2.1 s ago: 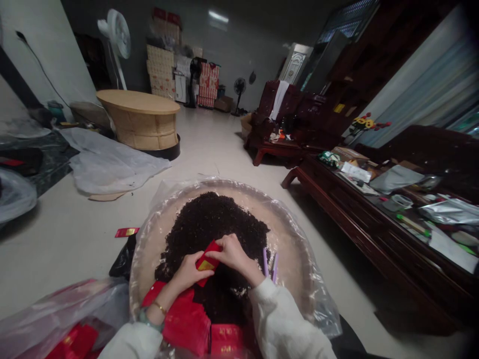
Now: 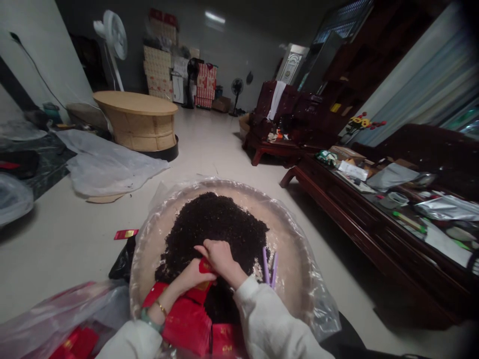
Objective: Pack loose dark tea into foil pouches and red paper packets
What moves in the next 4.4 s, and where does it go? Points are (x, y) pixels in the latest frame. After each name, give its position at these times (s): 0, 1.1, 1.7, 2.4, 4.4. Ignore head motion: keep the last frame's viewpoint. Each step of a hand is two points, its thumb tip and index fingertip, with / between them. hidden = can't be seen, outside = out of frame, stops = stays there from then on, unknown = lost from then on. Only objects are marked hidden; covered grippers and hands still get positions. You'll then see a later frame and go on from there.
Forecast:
purple handheld heat sealer: (269, 267) hidden (213, 257) (221, 250) hidden
left hand: (219, 279)/(216, 272) (213, 266)/(214, 259) (215, 269)/(213, 266) (199, 244)/(214, 260) (202, 247)/(214, 265)

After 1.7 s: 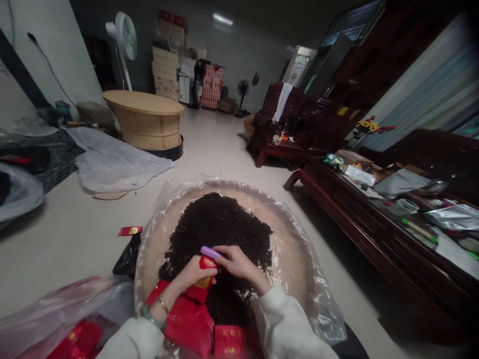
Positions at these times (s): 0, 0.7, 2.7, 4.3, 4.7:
red tea packet with gold label: (202, 279) (206, 270) (209, 270) hidden hidden
purple handheld heat sealer: (218, 257) (225, 251) hidden (274, 259) (274, 259)
left hand: (219, 270)/(216, 267) (203, 244)/(218, 260) (206, 247)/(218, 265) unknown
right hand: (215, 258)/(207, 253) (221, 251)/(214, 244) unknown

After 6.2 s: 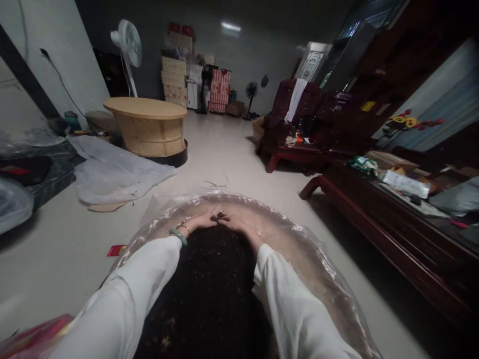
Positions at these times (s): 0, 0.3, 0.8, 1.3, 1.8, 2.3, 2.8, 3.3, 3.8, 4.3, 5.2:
left hand: (219, 222)/(219, 218) (215, 241)/(221, 230) (198, 227)/(199, 221) (201, 244)/(199, 235) (214, 312)/(210, 267) (213, 280)/(212, 250) (207, 278)/(211, 256) (194, 304)/(195, 253) (187, 335)/(197, 269) (207, 339)/(222, 291) (209, 305)/(217, 276)
right hand: (219, 221)/(218, 220) (220, 241)/(217, 234) (244, 237)/(246, 227) (231, 247)/(233, 237) (229, 314)/(240, 271) (226, 286)/(235, 254) (237, 290)/(233, 261) (248, 295)/(252, 253) (252, 357)/(248, 279) (234, 337)/(224, 288) (234, 305)/(230, 271)

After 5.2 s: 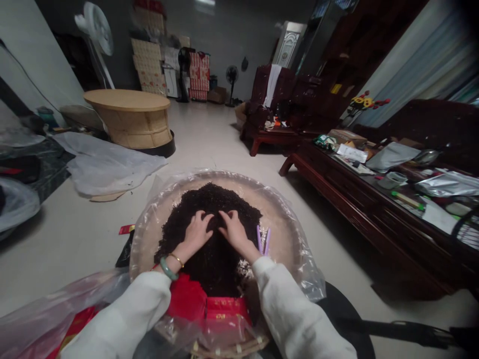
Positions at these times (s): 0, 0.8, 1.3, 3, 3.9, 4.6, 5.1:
left hand: (208, 232)/(212, 218) (177, 296)/(190, 276) (174, 287)/(185, 275) unknown
right hand: (223, 229)/(219, 212) (208, 280)/(206, 278) (204, 280)/(200, 276) (212, 235)/(210, 230) (214, 253)/(213, 250) (215, 252)/(214, 258) (210, 258)/(207, 269)

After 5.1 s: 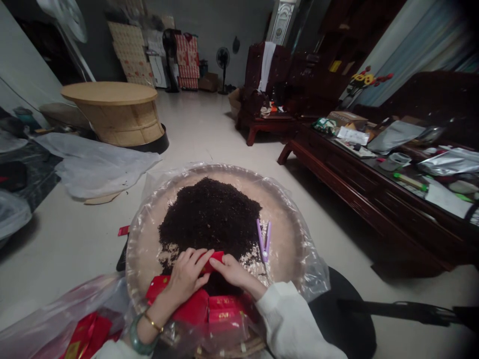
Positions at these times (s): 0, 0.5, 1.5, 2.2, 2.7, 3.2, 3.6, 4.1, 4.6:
red tea packet with gold label: (212, 262) (209, 262) (187, 248) (185, 247) (186, 247) (188, 247) (192, 250) (195, 250) (191, 250)
left hand: (204, 269)/(213, 251) (203, 268)/(209, 249) (192, 251)/(187, 238) (190, 249)/(184, 238) (190, 249)/(184, 238) (191, 250)/(186, 239) (195, 253)/(190, 240) stops
right hand: (209, 259)/(206, 270) (213, 256)/(204, 264) (221, 258)/(228, 226) (209, 232)/(216, 209) (203, 232)/(201, 230) (223, 215)/(221, 217) (244, 214)/(232, 214) (228, 218)/(209, 220) (213, 225)/(196, 224)

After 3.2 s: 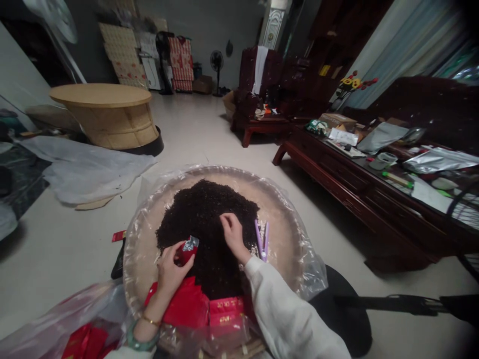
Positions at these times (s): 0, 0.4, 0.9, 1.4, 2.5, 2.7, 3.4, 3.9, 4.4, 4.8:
right hand: (221, 217)/(219, 219) (242, 216)/(230, 216) (227, 220)/(207, 223) (212, 227)/(194, 227) (228, 216)/(227, 213) (221, 223)/(218, 214) (207, 242)/(211, 221) (197, 244)/(192, 230) (223, 228)/(221, 213) (237, 239)/(230, 224)

